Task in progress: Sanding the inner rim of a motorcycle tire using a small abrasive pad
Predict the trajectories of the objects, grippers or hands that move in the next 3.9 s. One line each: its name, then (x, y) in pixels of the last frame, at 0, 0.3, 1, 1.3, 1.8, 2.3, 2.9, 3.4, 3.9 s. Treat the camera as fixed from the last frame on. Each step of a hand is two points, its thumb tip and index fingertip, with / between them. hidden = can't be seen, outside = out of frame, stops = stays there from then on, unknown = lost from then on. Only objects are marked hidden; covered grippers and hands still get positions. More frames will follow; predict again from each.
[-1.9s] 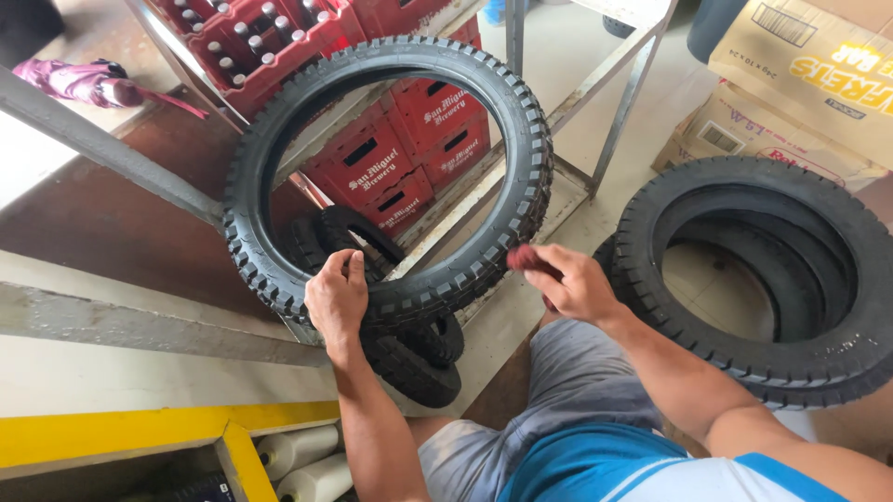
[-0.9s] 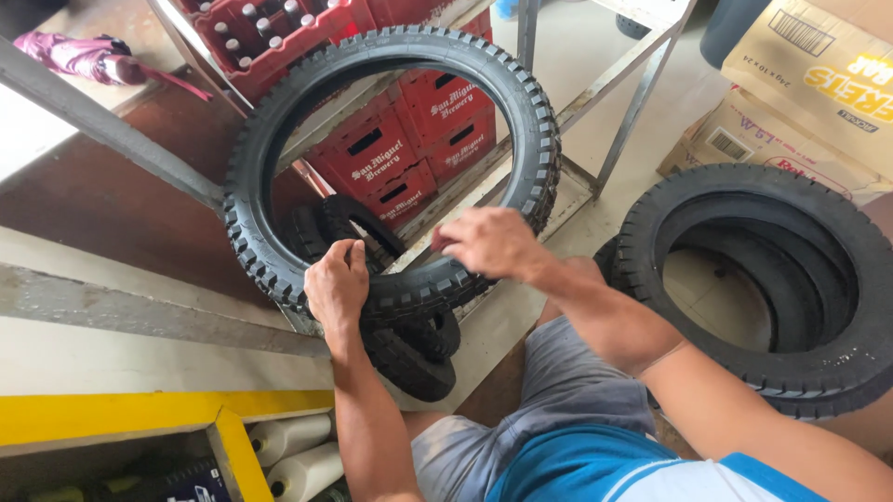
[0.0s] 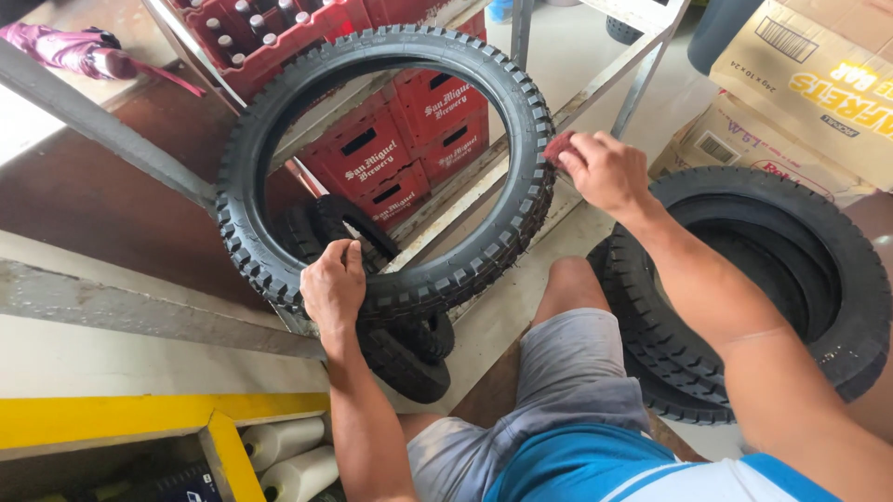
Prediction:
dark red abrasive pad: (560, 149) (537, 192) (564, 178) (550, 184) (526, 189) (564, 184) (567, 196) (556, 189) (539, 197)
right hand: (559, 159)/(569, 143) (527, 207)/(539, 204) (566, 187)/(580, 183) (554, 197)/(563, 202) (526, 206)/(539, 212) (566, 200)/(576, 198) (566, 209)/(575, 205) (560, 206)/(567, 200) (542, 211)/(545, 203)

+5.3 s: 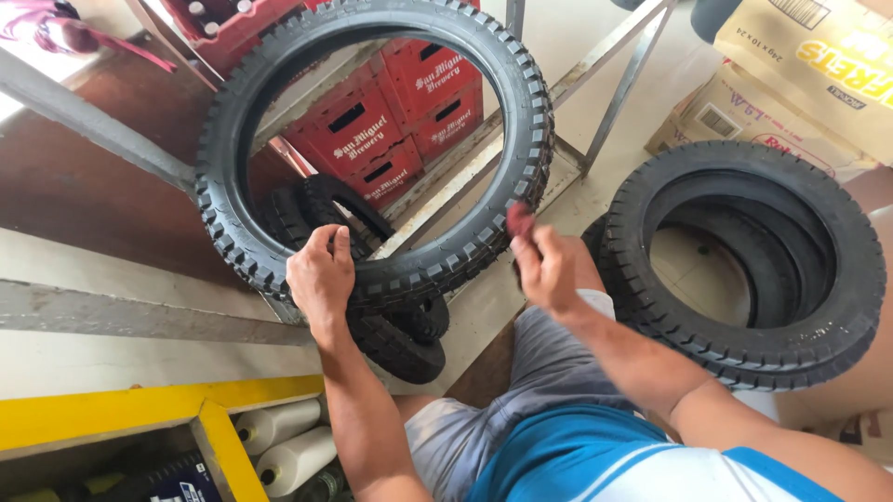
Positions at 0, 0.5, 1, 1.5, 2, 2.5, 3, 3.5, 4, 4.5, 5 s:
dark red abrasive pad: (519, 222) (494, 250) (524, 207) (478, 257) (527, 191) (451, 289) (537, 171) (437, 289) (561, 170) (492, 255) (493, 257)
left hand: (341, 230)/(340, 233) (339, 228)/(339, 232) (341, 230)/(339, 234) (340, 230)/(340, 232) (340, 229)/(341, 233) (337, 229)/(338, 232) (339, 230)/(339, 234) (338, 232)/(338, 234) (339, 231)/(338, 233) (744, 416)/(747, 257) (676, 414)/(677, 325)
right hand: (512, 242)/(519, 249) (501, 260)/(508, 249) (516, 228)/(525, 227) (491, 275)/(481, 272) (522, 209)/(528, 212) (467, 313)/(464, 300) (526, 172)/(529, 171) (449, 308)/(453, 305) (562, 181)/(576, 179) (485, 284)/(496, 271) (489, 276)/(498, 271)

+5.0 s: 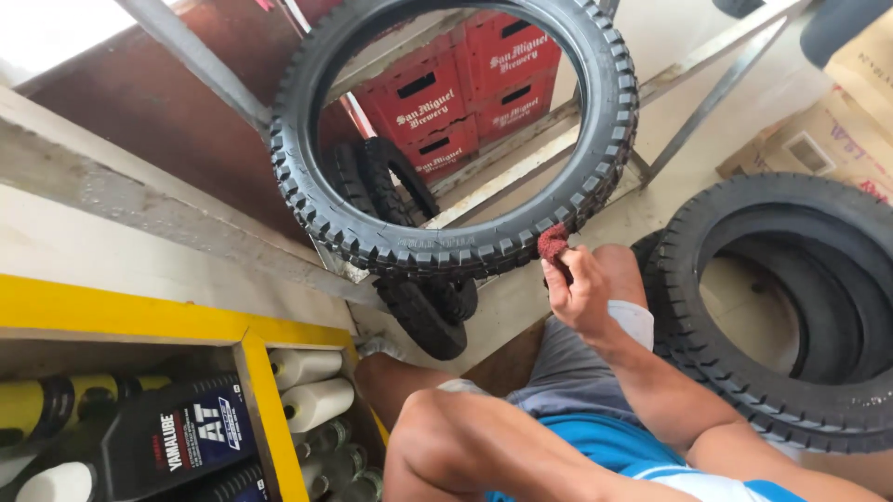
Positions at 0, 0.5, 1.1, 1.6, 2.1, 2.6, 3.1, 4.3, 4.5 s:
dark red abrasive pad: (553, 244) (609, 178) (522, 231) (573, 218) (552, 223) (527, 290) (459, 305) (439, 241) (519, 216)
left hand: (729, 434)/(746, 346) (458, 253)/(455, 237) (426, 237)/(426, 231) (423, 235)/(424, 230) (421, 236)/(424, 231) (447, 285)/(437, 267) (461, 314)/(455, 295) (434, 251)/(434, 231) (518, 236)/(520, 208)
right hand: (545, 262)/(554, 259) (602, 192)/(617, 189) (539, 254)/(539, 247) (551, 240)/(567, 243) (544, 244)/(555, 242) (523, 309)/(536, 300) (524, 301)/(511, 291) (548, 149)/(555, 142) (548, 148)/(554, 143)

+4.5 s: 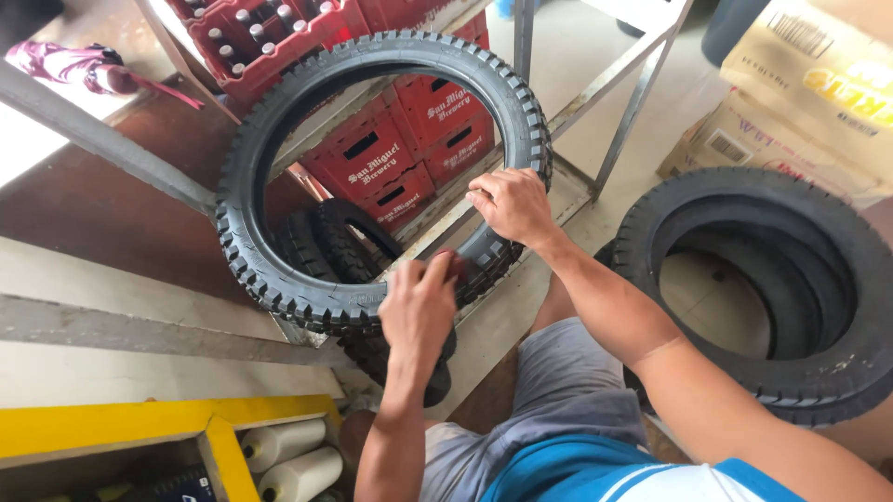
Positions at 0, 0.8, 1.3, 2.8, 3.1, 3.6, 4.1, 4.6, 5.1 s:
dark red abrasive pad: (449, 264) (397, 278) (394, 298) (372, 300) (377, 337) (476, 239) (366, 291) (472, 244) (344, 287)
left hand: (453, 282)/(448, 257) (404, 294)/(396, 275) (391, 309)/(387, 297) (376, 313)/(362, 299) (384, 352)/(368, 338) (480, 254)/(471, 233) (369, 302)/(366, 296) (483, 257)/(471, 248) (350, 294)/(343, 289)

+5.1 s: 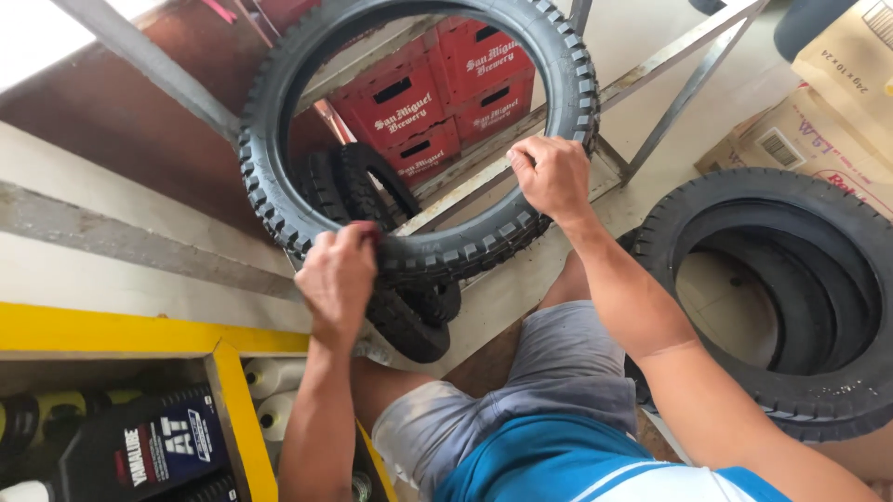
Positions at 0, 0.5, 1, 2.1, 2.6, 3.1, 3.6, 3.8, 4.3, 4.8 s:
dark red abrasive pad: (366, 231) (481, 228) (517, 198) (566, 218) (554, 207) (551, 200) (548, 200) (550, 206) (546, 199) (559, 203)
left hand: (371, 241)/(364, 233) (490, 235)/(488, 225) (515, 260)/(506, 201) (404, 215)/(390, 206) stops
right hand: (511, 152)/(513, 154) (516, 154)/(518, 155) (520, 213)/(521, 177) (562, 227)/(568, 214) (558, 217)/(559, 204) (553, 209)/(557, 197) (553, 207)/(546, 192) (561, 214)/(550, 201) (559, 208)/(544, 194) (553, 217)/(558, 201)

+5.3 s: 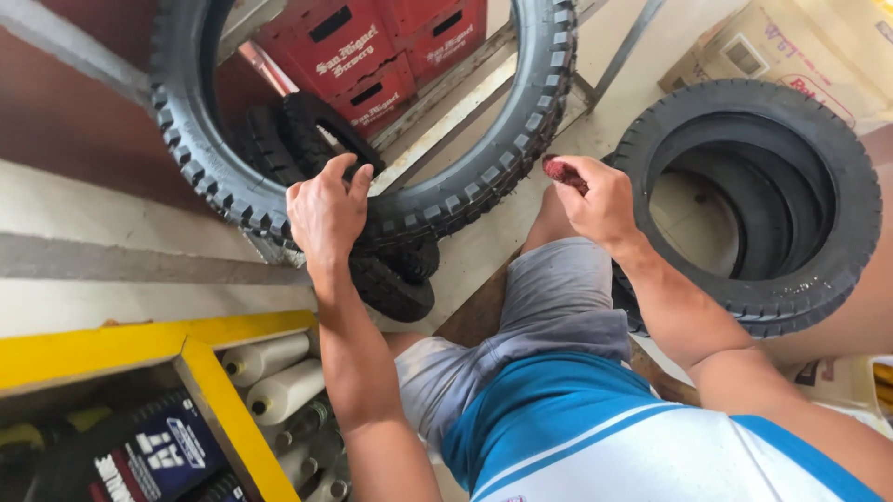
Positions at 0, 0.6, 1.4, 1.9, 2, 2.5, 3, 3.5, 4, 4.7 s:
dark red abrasive pad: (561, 170) (539, 198) (542, 158) (529, 164) (515, 159) (489, 174) (520, 192) (522, 208) (539, 205) (490, 206)
right hand: (560, 180)/(554, 164) (539, 205)/(535, 191) (536, 164)/(533, 145) (538, 177)/(526, 155) (525, 174)/(511, 152) (501, 190)/(485, 167) (523, 200)/(512, 184) (507, 205)/(509, 193) (523, 212)/(525, 194) (484, 214)/(488, 198)

